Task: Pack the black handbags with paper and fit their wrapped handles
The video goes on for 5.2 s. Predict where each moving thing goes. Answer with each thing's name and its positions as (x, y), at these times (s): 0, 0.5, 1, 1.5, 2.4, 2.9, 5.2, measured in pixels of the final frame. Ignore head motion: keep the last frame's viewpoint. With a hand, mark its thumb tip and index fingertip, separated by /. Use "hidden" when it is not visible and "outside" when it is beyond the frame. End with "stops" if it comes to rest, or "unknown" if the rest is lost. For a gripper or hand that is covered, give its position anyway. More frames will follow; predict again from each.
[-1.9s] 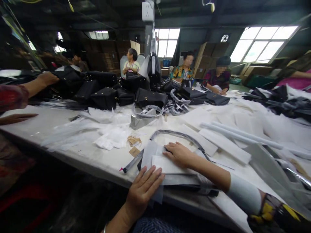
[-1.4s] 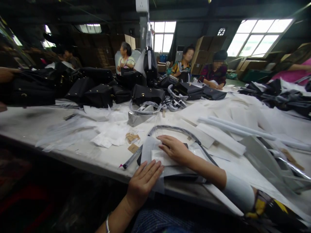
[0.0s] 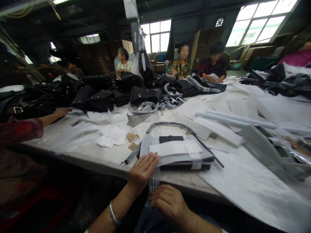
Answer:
left hand: (151, 165)/(160, 158) (156, 168)/(165, 159) (161, 169)/(165, 159) (156, 168)/(164, 162) (158, 169)/(165, 163) (156, 168)/(160, 164) unknown
right hand: (155, 202)/(151, 207) (170, 217)/(164, 218) (165, 168)/(163, 165) (174, 175)/(165, 171) (168, 175)/(159, 176) (160, 153)/(162, 154) outside

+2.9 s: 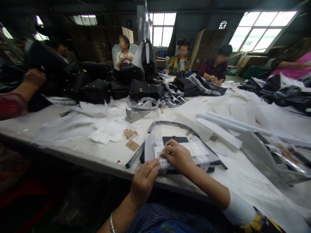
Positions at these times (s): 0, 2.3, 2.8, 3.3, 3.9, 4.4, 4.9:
black handbag with wrapped handle: (181, 154) hidden hidden (176, 155) (177, 158) (173, 156) (175, 156)
right hand: (162, 154)/(163, 155) outside outside/(309, 188) outside/(310, 196) (165, 154)/(166, 154) (161, 154)/(160, 152) (158, 153)/(159, 145)

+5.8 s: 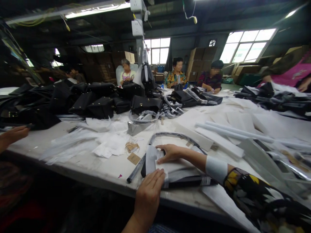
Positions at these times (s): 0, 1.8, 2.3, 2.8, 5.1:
black handbag with wrapped handle: (177, 168) hidden hidden (174, 136) (188, 159)
rolled black strap with white band: hidden hidden (171, 111) (217, 106) hidden
right hand: (158, 165)/(156, 148) (182, 120)/(179, 118) (168, 115)/(169, 114) (205, 117)/(207, 110) (216, 148)/(212, 147)

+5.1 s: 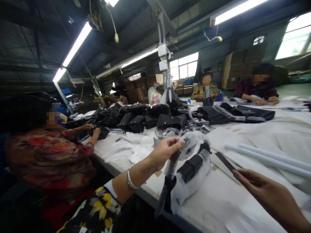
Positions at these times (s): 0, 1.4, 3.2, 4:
black handbag with wrapped handle: (187, 175) (189, 183) (190, 182) (204, 182)
small paper strip: (226, 164) (204, 160) (193, 149) (196, 154)
left hand: (185, 142)/(186, 145) (198, 150)/(198, 145) (193, 154)/(194, 144) (189, 161)/(192, 146)
right hand: (234, 174)/(233, 174) (204, 156)/(194, 152) unknown

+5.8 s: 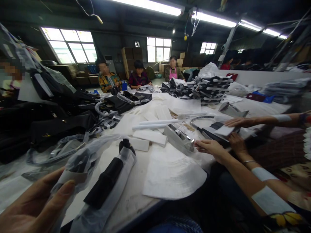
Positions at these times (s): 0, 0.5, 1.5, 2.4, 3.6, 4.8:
black handbag with wrapped handle: hidden (102, 186) (83, 217) (88, 213) hidden (84, 222)
brown hang tag with string: hidden hidden hidden hidden (40, 213) (38, 176)
right hand: (195, 141)/(194, 144) (175, 149)/(172, 151) (89, 178)/(106, 135) (100, 172)/(97, 139) unknown

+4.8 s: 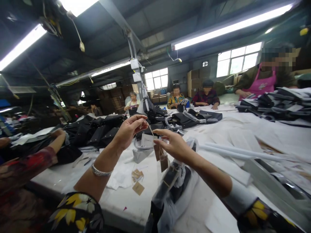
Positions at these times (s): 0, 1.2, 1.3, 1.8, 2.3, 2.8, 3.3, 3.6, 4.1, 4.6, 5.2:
brown hang tag with string: (159, 152) (151, 152) (149, 154) (154, 158) (182, 180) (197, 170) (207, 197) hidden hidden hidden (179, 214)
left hand: (144, 120)/(146, 119) (144, 144)/(144, 142) (150, 145)/(150, 143) (148, 139)/(150, 137) (142, 135)/(144, 121) (192, 145)/(191, 132) (176, 178)/(177, 167) (161, 177)/(162, 173) (165, 190)/(165, 194) (144, 185)/(145, 194) (145, 189)/(150, 182)
right hand: (155, 140)/(152, 133) (143, 129)/(141, 129) (141, 129)/(139, 129) (147, 153)/(146, 135) (170, 170)/(160, 144) (192, 171)/(187, 143) (205, 189)/(199, 196) (187, 193)/(184, 200) (172, 190)/(167, 193) (179, 225)/(165, 201) (184, 216)/(176, 214)

